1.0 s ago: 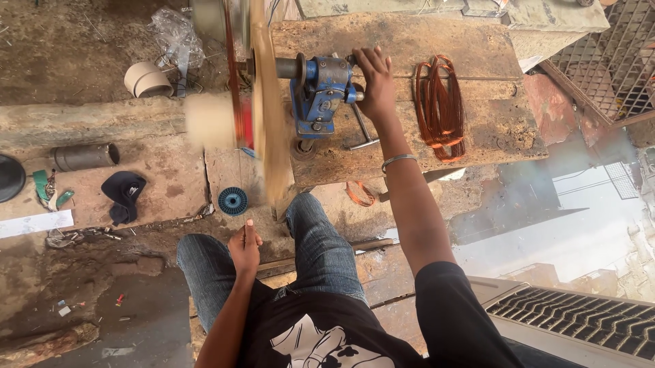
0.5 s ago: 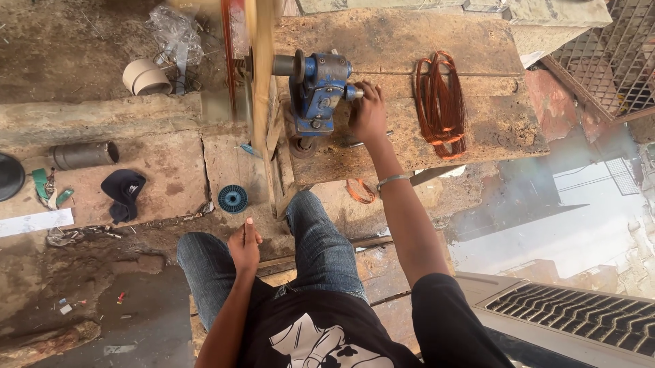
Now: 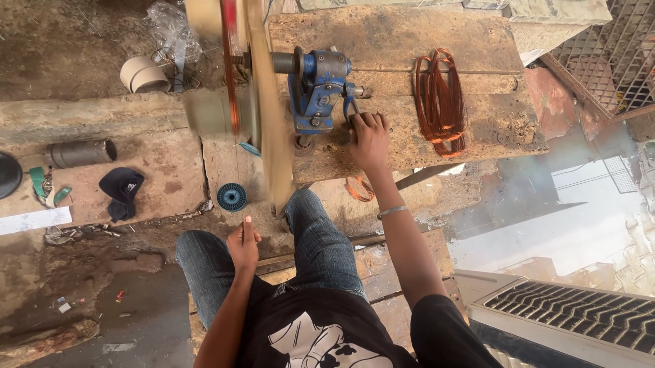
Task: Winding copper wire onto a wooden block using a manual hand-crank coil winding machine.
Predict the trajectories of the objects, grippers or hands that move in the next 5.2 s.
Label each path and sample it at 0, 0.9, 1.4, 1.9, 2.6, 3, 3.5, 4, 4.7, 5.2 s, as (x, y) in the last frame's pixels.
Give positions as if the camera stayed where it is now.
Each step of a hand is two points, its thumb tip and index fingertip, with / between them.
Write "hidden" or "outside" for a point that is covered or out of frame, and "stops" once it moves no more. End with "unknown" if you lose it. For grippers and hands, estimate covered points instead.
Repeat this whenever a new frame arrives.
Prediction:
blue metal crank handle with black grip: (349, 110) (366, 121) (373, 100) (374, 73) (365, 50) (359, 51) (357, 70) (354, 102) (356, 124) (368, 122)
wooden winding form with spools: (263, 90) (260, 64) (260, 87) (262, 88) (262, 88) (260, 81) (263, 90) (261, 66) (269, 94) (262, 83)
right hand: (355, 130)/(351, 120) (382, 131)/(382, 123) (388, 81)/(396, 86) (386, 40)/(405, 32) (376, 56)/(395, 10) (363, 75)/(381, 23) (358, 101)/(363, 55) (348, 122)/(361, 95) (367, 141)/(372, 141) (392, 129)/(392, 134)

